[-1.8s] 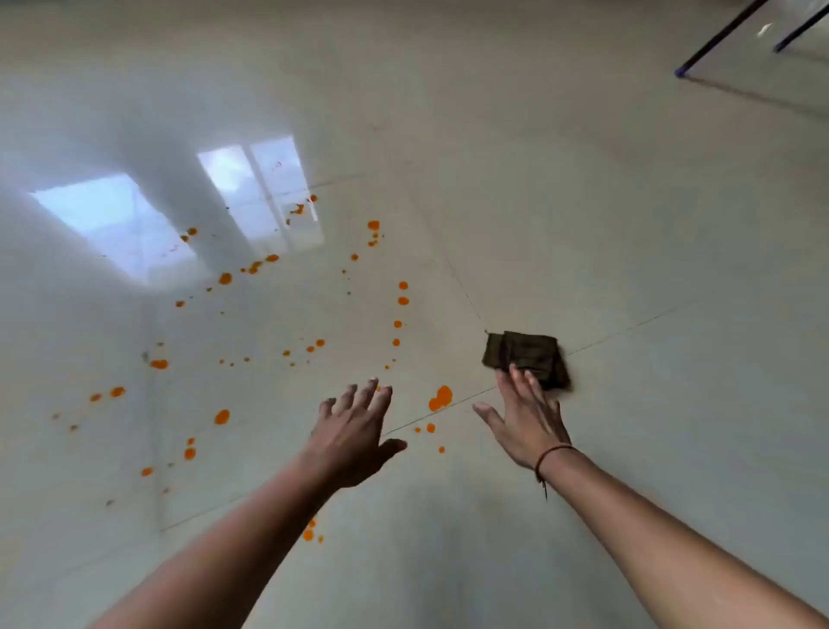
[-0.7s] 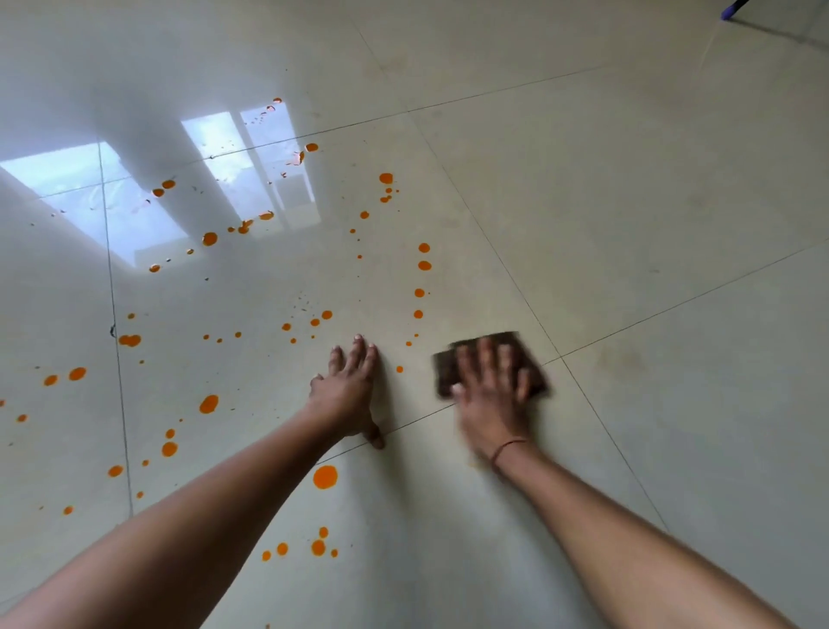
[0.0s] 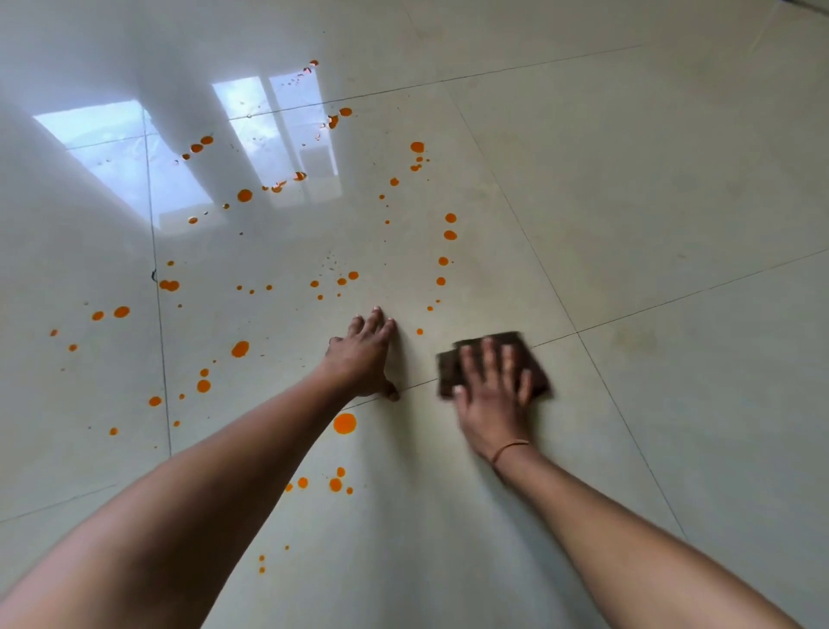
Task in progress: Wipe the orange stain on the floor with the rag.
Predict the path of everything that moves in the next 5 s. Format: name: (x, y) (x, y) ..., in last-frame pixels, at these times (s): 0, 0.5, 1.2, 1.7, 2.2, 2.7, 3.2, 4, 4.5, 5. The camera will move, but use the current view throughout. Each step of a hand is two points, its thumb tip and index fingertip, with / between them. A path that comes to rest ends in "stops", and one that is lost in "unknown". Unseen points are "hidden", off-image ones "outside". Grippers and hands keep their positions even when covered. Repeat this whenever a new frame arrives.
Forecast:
folded dark brown rag: (494, 366) (426, 436) (337, 441) (312, 425) (306, 504) (294, 420) (280, 431) (187, 503) (131, 436) (159, 436)
left hand: (394, 399)/(388, 313) (327, 394)/(324, 349) (266, 476)/(277, 390) (222, 518)/(203, 439) (206, 535)/(199, 447) (205, 533)/(199, 447) (206, 535)/(197, 448) (132, 529)/(47, 454) (133, 527)/(46, 455) (132, 530)/(25, 469)
right hand: (460, 388)/(469, 352) (414, 484)/(392, 435) (335, 487)/(310, 445) (299, 476)/(286, 427) (327, 535)/(277, 515) (273, 461)/(262, 412) (280, 471)/(256, 430) (216, 526)/(170, 518) (142, 477)/(117, 445) (175, 472)/(141, 450)

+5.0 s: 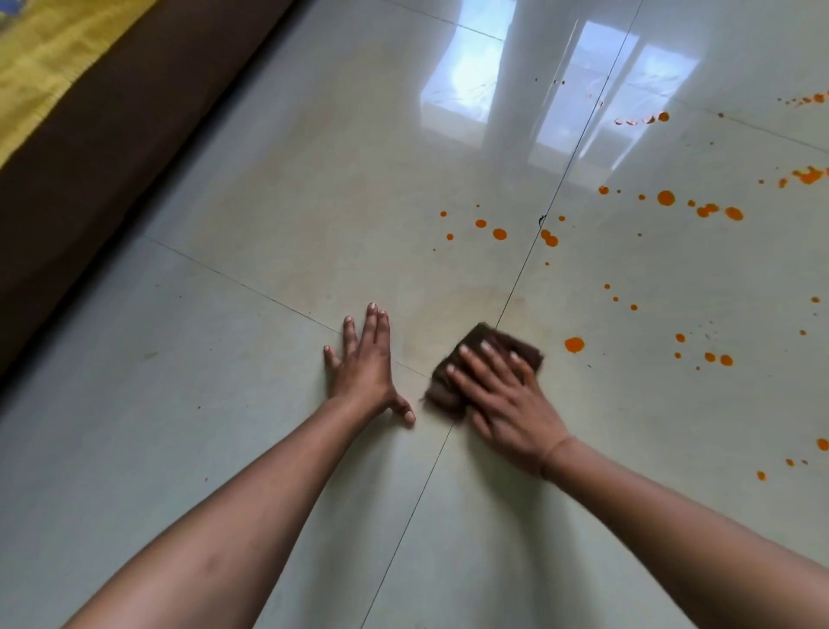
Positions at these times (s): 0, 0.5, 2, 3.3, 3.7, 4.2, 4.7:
folded dark brown rag: (483, 371) (516, 319) (580, 347) (613, 325) (630, 275) (600, 297) (595, 302)
left hand: (412, 418)/(377, 310) (411, 417)/(382, 311) (484, 406)/(478, 296) (480, 398)/(536, 306) (478, 382)/(537, 305) (522, 390)/(532, 283) (519, 380)/(527, 281)
right hand: (470, 406)/(454, 364) (485, 349)/(487, 308) (545, 373)/(553, 333) (573, 336)/(591, 300) (601, 299)/(598, 261) (574, 328)/(565, 296) (572, 334)/(563, 297)

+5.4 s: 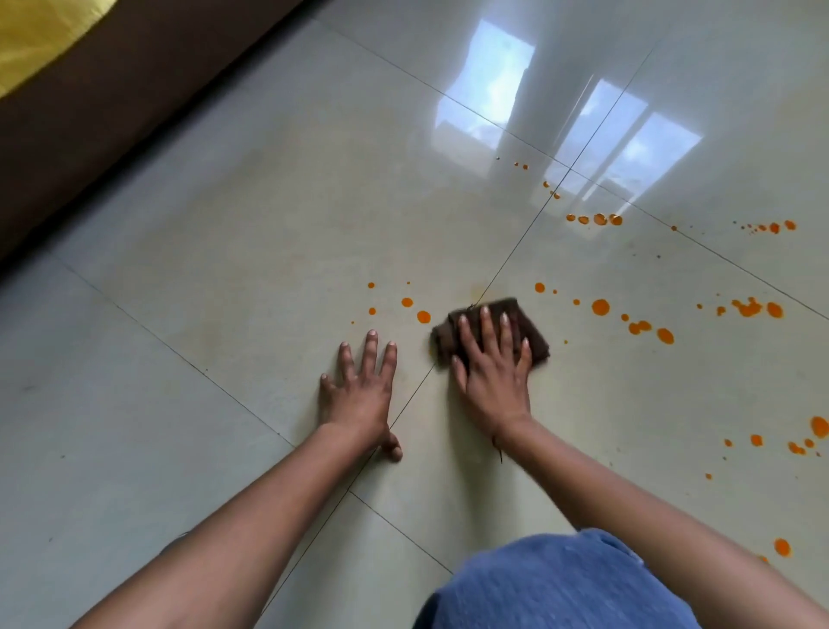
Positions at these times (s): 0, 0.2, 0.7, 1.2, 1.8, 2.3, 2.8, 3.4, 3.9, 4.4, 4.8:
folded dark brown rag: (490, 335) (491, 333) (445, 295) (419, 348) (386, 275) (385, 318) (467, 382) (531, 370) (555, 363) (597, 313) (616, 315)
left hand: (398, 450)/(387, 339) (399, 451)/(388, 340) (370, 430)/(342, 323) (370, 433)/(338, 323) (373, 429)/(306, 334) (374, 431)/(307, 335) (361, 430)/(382, 332) (454, 401)/(466, 299) (464, 393)/(481, 287) stops
right hand: (458, 357)/(466, 319) (458, 357)/(462, 320) (417, 323)/(422, 287) (399, 386)/(392, 344) (361, 307)/(358, 271) (364, 353)/(356, 314) (452, 423)/(436, 381) (498, 398)/(505, 355) (516, 389)/(527, 348) (552, 319)/(575, 289) (572, 321)/(598, 291)

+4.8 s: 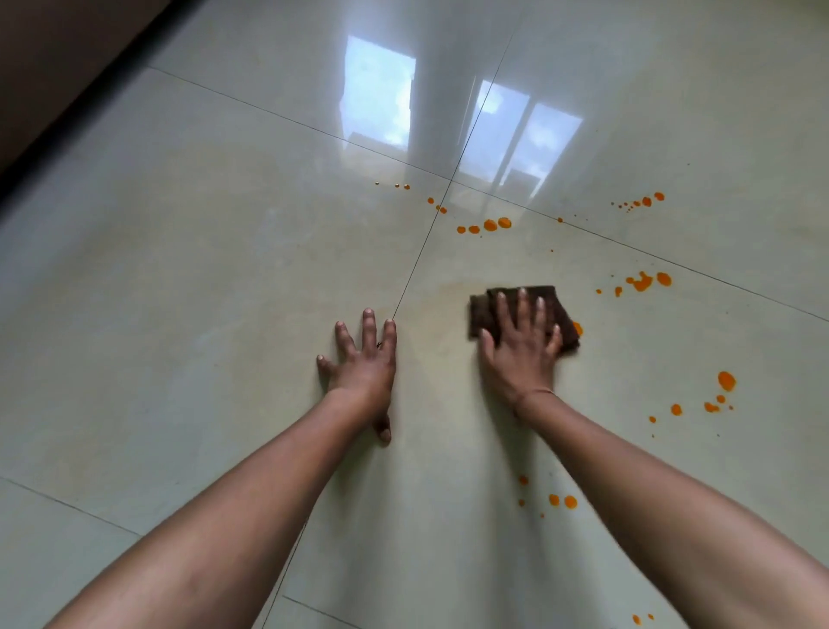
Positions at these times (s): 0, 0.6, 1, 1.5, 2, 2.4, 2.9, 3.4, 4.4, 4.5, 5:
folded dark brown rag: (523, 319) (496, 391) (522, 410) (564, 407) (580, 521) (637, 544) (698, 509) (673, 567) (619, 580) outside (694, 519)
left hand: (387, 439)/(385, 322) (385, 439)/(385, 321) (383, 437)/(384, 324) (468, 490)/(480, 370) (462, 491)/(482, 370) (516, 513)/(555, 408) (533, 520)/(569, 405) (528, 519)/(597, 423) (528, 513)/(599, 424) (530, 521)/(600, 424) (531, 525)/(598, 424)
right hand: (484, 334)/(502, 298) (470, 431)/(470, 380) (493, 445)/(495, 395) (518, 427)/(540, 384) (532, 559)/(556, 497) (589, 565)/(611, 507) (642, 499)/(683, 472) (617, 580)/(649, 530) (559, 589)/(599, 542) outside/(624, 606) (642, 510)/(675, 482)

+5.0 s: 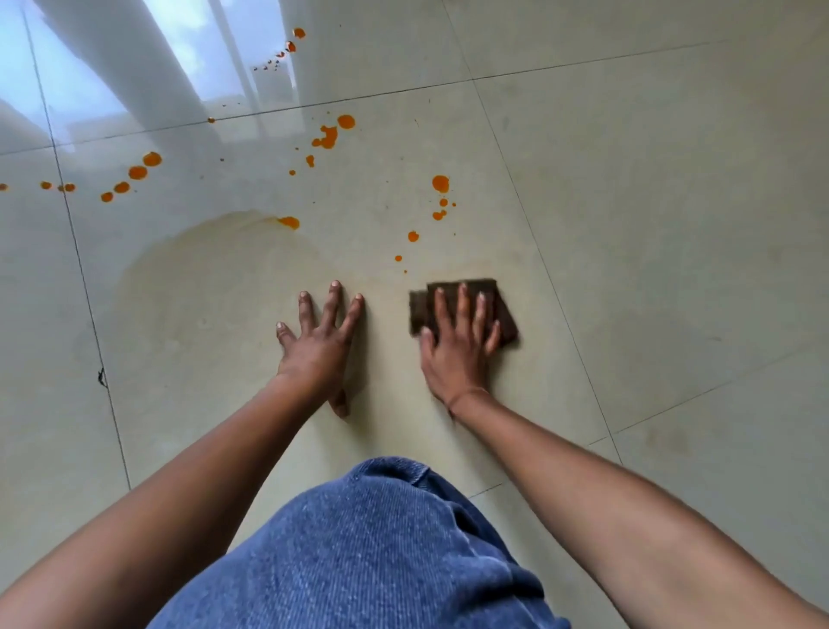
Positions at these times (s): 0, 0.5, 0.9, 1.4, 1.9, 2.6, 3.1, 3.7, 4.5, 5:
folded dark brown rag: (462, 313) (431, 336) (432, 305) (463, 200) (418, 215) (369, 213) (328, 276) (273, 217) (361, 174) (384, 192)
left hand: (345, 413)/(353, 295) (341, 401)/(352, 291) (338, 331)/(345, 225) (347, 323)/(365, 213) (347, 319)/(361, 212) (330, 313)/(267, 226) (277, 318)/(215, 237) (245, 329)/(180, 243) (244, 231)/(267, 129) (250, 213)/(281, 115)
right hand: (425, 335)/(440, 295) (410, 375)/(400, 331) (403, 348)/(405, 301) (426, 214)/(439, 182) (392, 246)/(389, 207) (347, 246)/(340, 207) (329, 315)/(299, 283) (259, 259)/(235, 223) (334, 204)/(329, 162) (357, 216)/(364, 184)

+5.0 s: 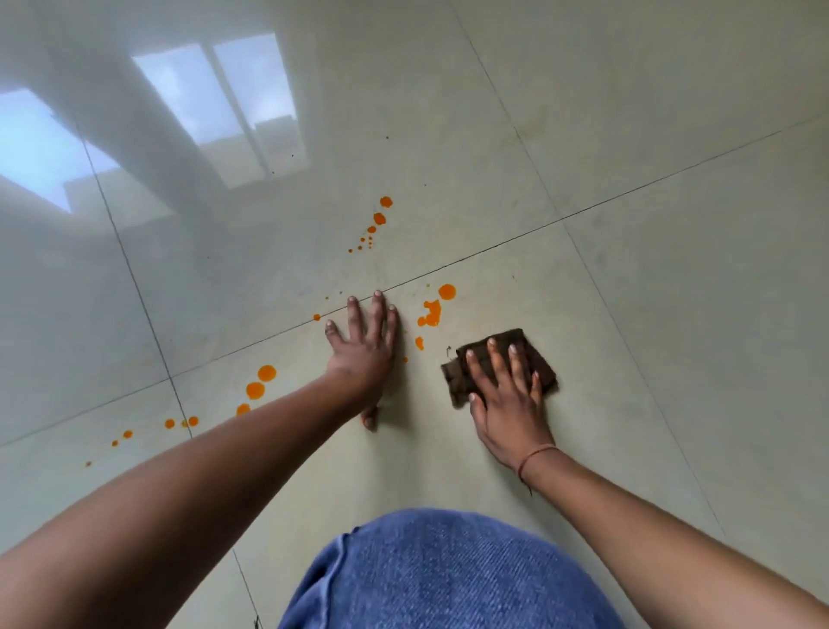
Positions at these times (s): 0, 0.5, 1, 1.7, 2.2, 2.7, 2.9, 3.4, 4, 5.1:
folded dark brown rag: (499, 368) (477, 299) (460, 305) (429, 302) (442, 381) (413, 340) (351, 308) (361, 337) (388, 256) (390, 230)
left hand: (368, 411)/(385, 302) (373, 381)/(386, 302) (371, 416)/(382, 304) (373, 419)/(356, 307) (374, 418)/(344, 309) (336, 395)/(258, 299) (325, 389)/(245, 294) (321, 390)/(248, 292) (305, 339)/(272, 256) (298, 329)/(273, 253)
right hand: (476, 400)/(472, 355) (458, 333)/(449, 294) (443, 339)/(432, 299) (409, 339)/(400, 298) (436, 425)/(411, 385) (399, 379)/(380, 342) (345, 350)/(321, 316) (354, 376)/(328, 342) (366, 293)/(354, 256) (369, 259)/(361, 222)

